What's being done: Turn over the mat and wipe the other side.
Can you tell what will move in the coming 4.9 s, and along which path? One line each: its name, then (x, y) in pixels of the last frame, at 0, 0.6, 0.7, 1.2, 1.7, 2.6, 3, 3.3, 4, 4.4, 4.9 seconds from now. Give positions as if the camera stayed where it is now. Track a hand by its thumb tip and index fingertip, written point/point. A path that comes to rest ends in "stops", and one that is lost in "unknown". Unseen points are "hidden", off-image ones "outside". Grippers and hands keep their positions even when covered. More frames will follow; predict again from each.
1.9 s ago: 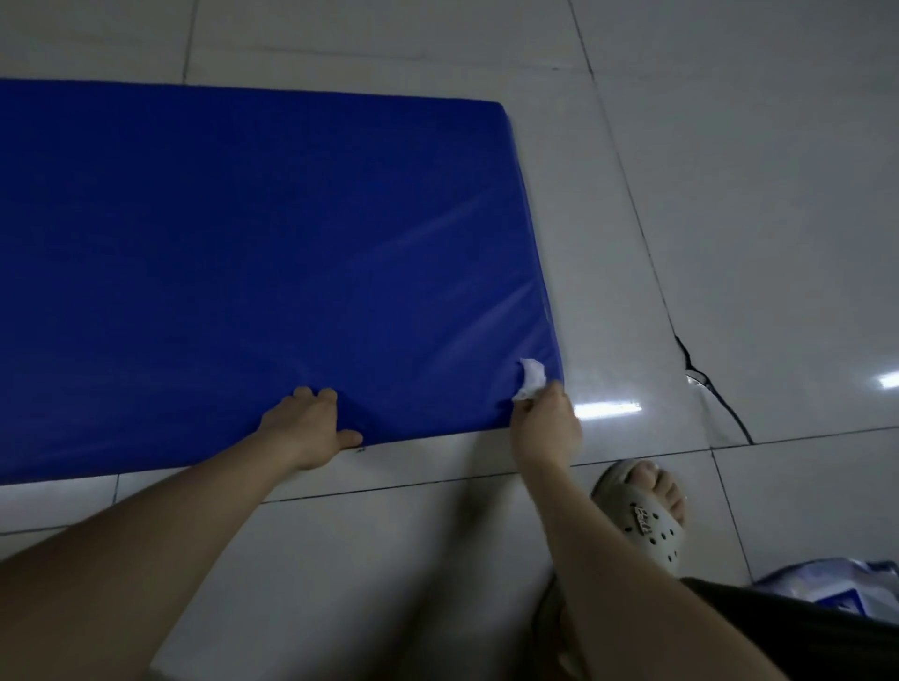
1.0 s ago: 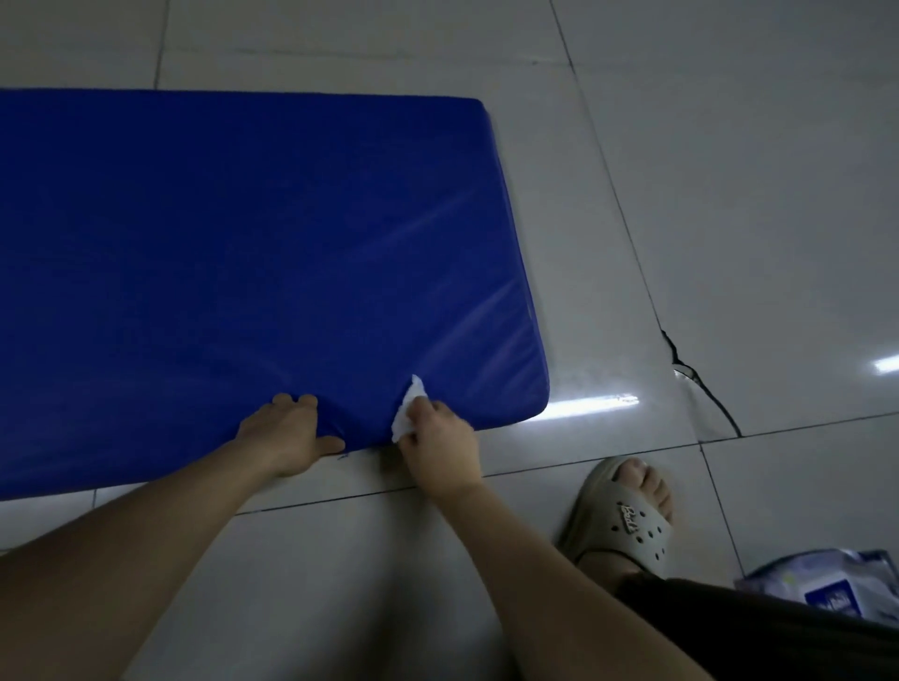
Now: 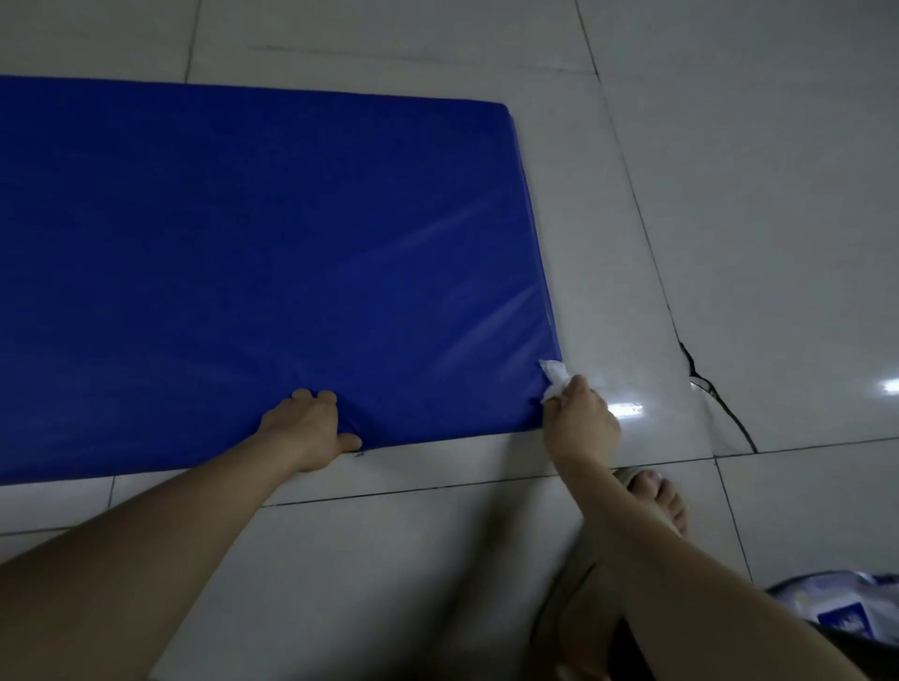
blue exercise mat: (253, 274) (255, 271) (252, 272) (256, 272) (259, 274) (248, 276) (197, 287) outside hidden hidden hidden
crumpled white wipe: (555, 378) (496, 387) (544, 380) (417, 417) (533, 377) (553, 361) (570, 333) (631, 221) hidden hidden hidden
left hand: (363, 433)/(330, 405) (364, 433)/(330, 407) (364, 432)/(330, 406) (363, 435)/(327, 408) (364, 433)/(328, 402) (363, 432)/(330, 403) (341, 434)/(307, 460) (312, 370)/(338, 466) unknown
right hand: (558, 397)/(566, 400) (508, 398)/(521, 405) (548, 391)/(559, 402) (424, 428)/(436, 424) (542, 386)/(551, 396) (559, 367)/(558, 374) (569, 328)/(563, 343) (618, 200)/(617, 251) unknown

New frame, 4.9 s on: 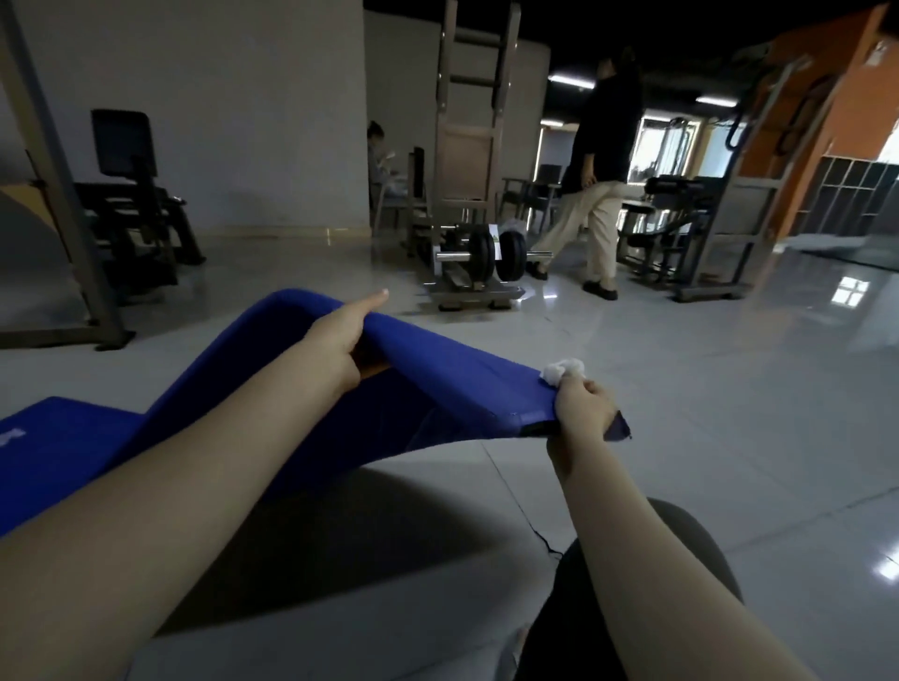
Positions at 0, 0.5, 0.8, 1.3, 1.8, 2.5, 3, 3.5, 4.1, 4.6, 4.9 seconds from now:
blue exercise mat: (267, 351) (247, 389) (478, 390) (394, 308) (257, 423) (376, 390) (349, 430) (320, 445) (336, 467) stops
crumpled white wipe: (563, 371) (568, 346) (700, 349) (511, 374) (418, 443) (441, 436) (376, 542) (366, 603) (335, 631) (230, 673) (324, 640)
left hand: (390, 300)/(379, 314) (378, 373)/(337, 361) (494, 332)/(485, 307) (379, 263)/(360, 220) (262, 464)/(247, 478) (313, 425)/(314, 431) (255, 559)/(247, 564) (248, 629)/(233, 622) (243, 665)/(229, 659) stops
right hand: (561, 375)/(554, 377) (575, 351)/(570, 355) (705, 363)/(703, 364) (508, 386)/(500, 376) (418, 448)/(420, 448) (443, 442)/(430, 448) (367, 556)/(379, 553) (376, 604)/(372, 592) (340, 636)/(339, 638) outside/(235, 674) (335, 648)/(326, 643)

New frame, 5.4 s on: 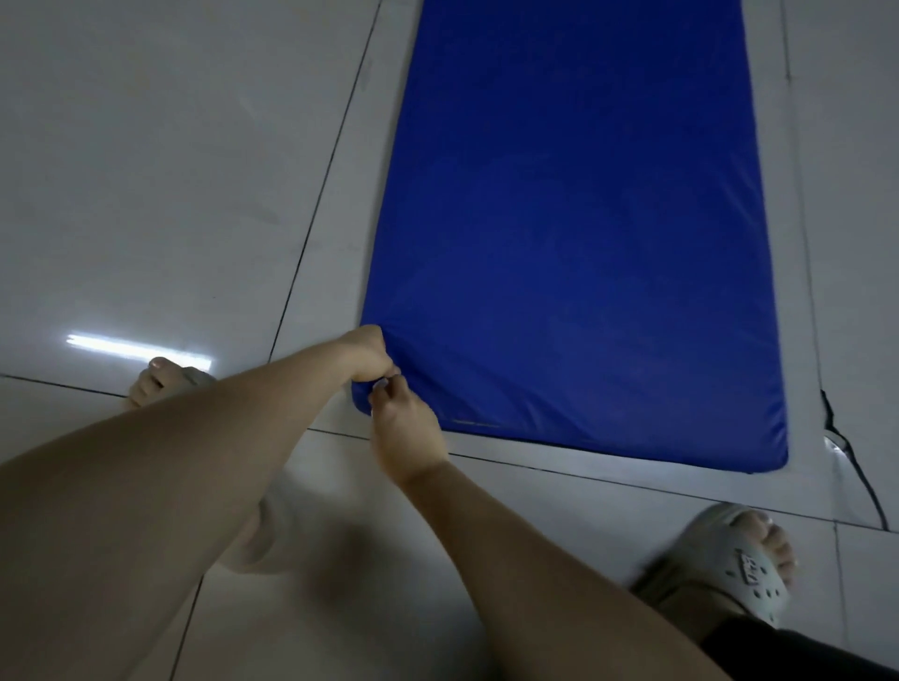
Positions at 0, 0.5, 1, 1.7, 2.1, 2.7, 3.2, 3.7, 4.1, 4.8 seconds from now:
blue exercise mat: (576, 194) (577, 174) (574, 174) (572, 174) (573, 182) (581, 162) (576, 188) (572, 183) (580, 182) (557, 156)
crumpled white wipe: (381, 385) (508, 406) (518, 404) (558, 406) (482, 394) (624, 429) (595, 428) (673, 428) (587, 415) (543, 377)
left hand: (397, 370)/(383, 359) (400, 373)/(384, 357) (398, 373)/(382, 358) (398, 373)/(384, 362) (397, 372)/(381, 362) (393, 371)/(396, 352) (484, 440)/(471, 382) (485, 438)/(470, 378) (488, 435)/(474, 381) (462, 380)/(431, 365)
right hand: (391, 406)/(385, 378) (503, 423)/(500, 424) (523, 423)/(518, 403) (563, 424)/(560, 400) (472, 418)/(478, 397) (621, 437)/(622, 433) (584, 435)/(607, 414) (674, 434)/(677, 427) (578, 422)/(581, 415) (546, 381)/(550, 369)

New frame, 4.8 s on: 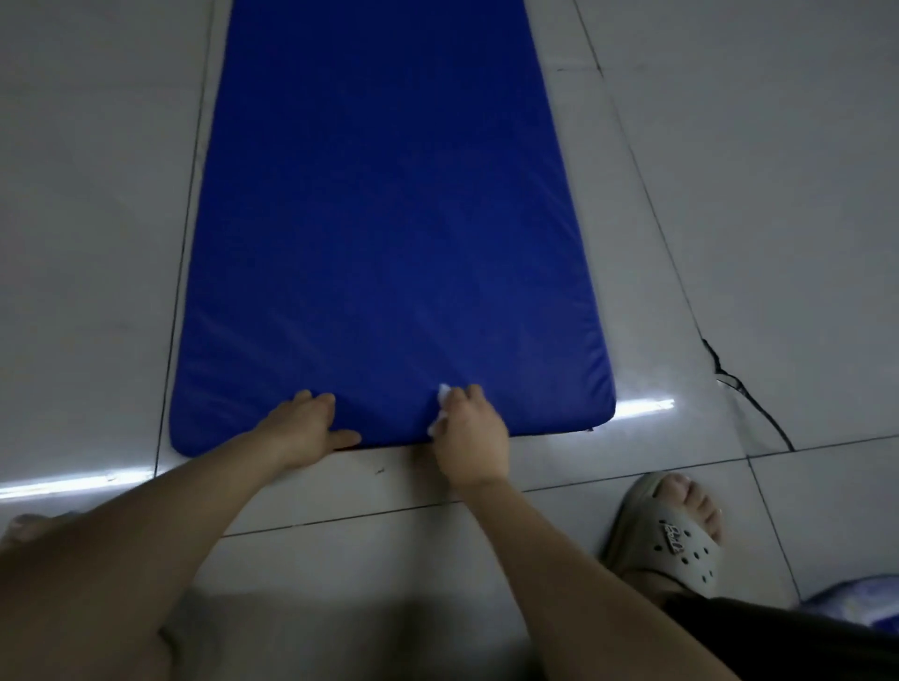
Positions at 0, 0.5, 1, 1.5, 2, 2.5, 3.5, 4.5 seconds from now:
crumpled white wipe: (441, 407) (469, 400) (607, 403) (447, 402) (480, 399) (601, 394) (436, 427) (570, 401)
left hand: (362, 435)/(326, 429) (363, 430)/(331, 416) (366, 430)/(335, 406) (364, 430)/(331, 409) (364, 429)/(331, 406) (364, 429)/(332, 409) stops
right hand: (444, 411)/(446, 397) (462, 411)/(464, 407) (597, 403)/(610, 405) (451, 410)/(453, 390) (479, 412)/(482, 399) (592, 407)/(599, 403) (438, 434)/(440, 429) (569, 408)/(577, 407)

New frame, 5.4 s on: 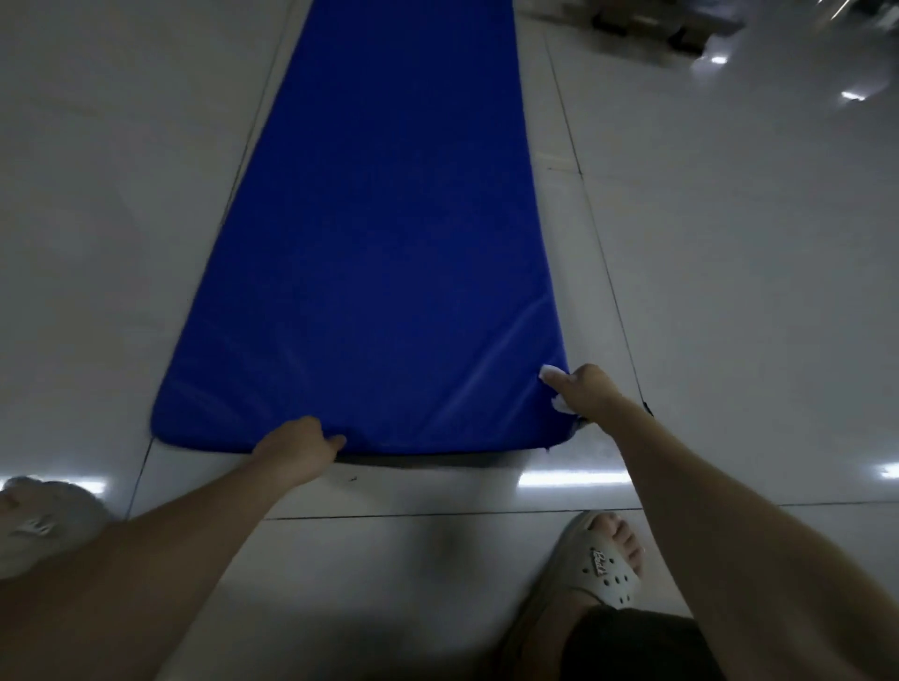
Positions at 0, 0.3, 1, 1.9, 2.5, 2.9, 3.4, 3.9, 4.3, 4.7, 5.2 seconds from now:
blue exercise mat: (393, 211) (372, 170) (279, 164) (338, 307) (790, 361) (814, 299) (617, 280) (648, 307) (627, 348) (535, 348) (468, 335)
crumpled white wipe: (558, 388) (518, 350) (413, 340) (574, 345) outside (586, 421) (462, 375) (557, 418) (504, 457) (404, 474) (361, 452)
left hand: (342, 431)/(316, 454) (370, 384)/(360, 446) (78, 376)/outside outside outside unknown
right hand: (541, 371)/(562, 391) (501, 340)/(518, 356) (399, 321)/(384, 331) (626, 313)/(589, 315) outside (617, 330)/(597, 344) (466, 311)/(473, 314) (556, 370)/(553, 391) (507, 411)/(496, 435) (373, 418)/(399, 440) (377, 458)/(372, 436)

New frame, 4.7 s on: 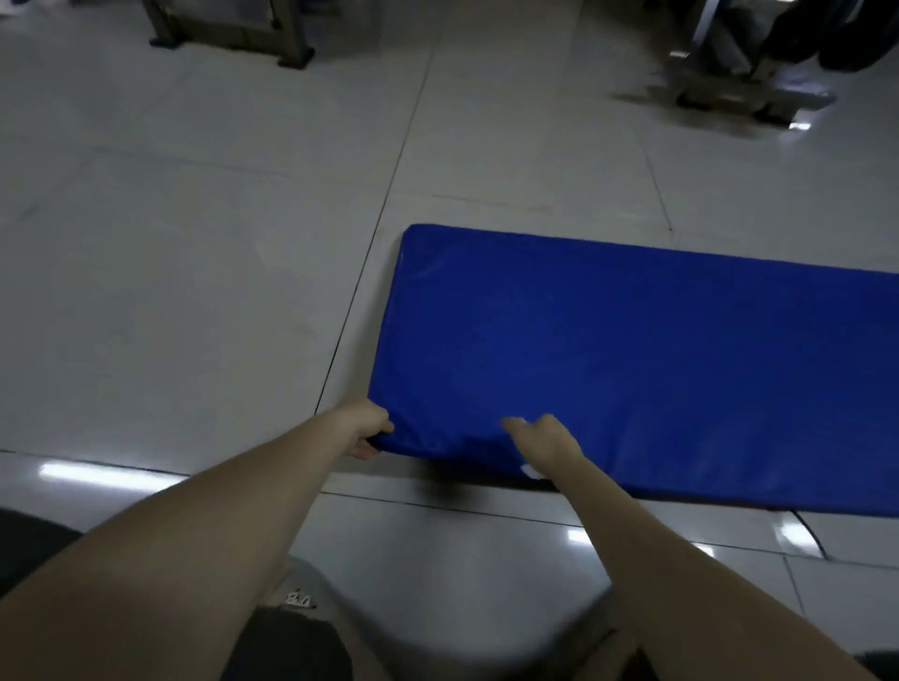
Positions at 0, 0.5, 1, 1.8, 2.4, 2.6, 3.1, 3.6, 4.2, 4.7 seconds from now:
blue exercise mat: (660, 368) (585, 358) (557, 353) (564, 351) (567, 350) (567, 351) (573, 352) (571, 350) (574, 351) (578, 355)
crumpled white wipe: (532, 470) (479, 454) (439, 453) (463, 458) (465, 463) (485, 461) (456, 464) (396, 455) (466, 451) (567, 468)
left hand: (391, 431)/(384, 424) (404, 450)/(389, 428) stops
right hand: (506, 418)/(529, 440) (494, 461)/(489, 441) (449, 456)/(452, 461) (470, 465)/(474, 470) (470, 470)/(482, 469) (493, 479)/(500, 477) (469, 464)/(473, 467) (417, 463)/(414, 463) (475, 459)/(481, 460) (575, 470)/(582, 475)

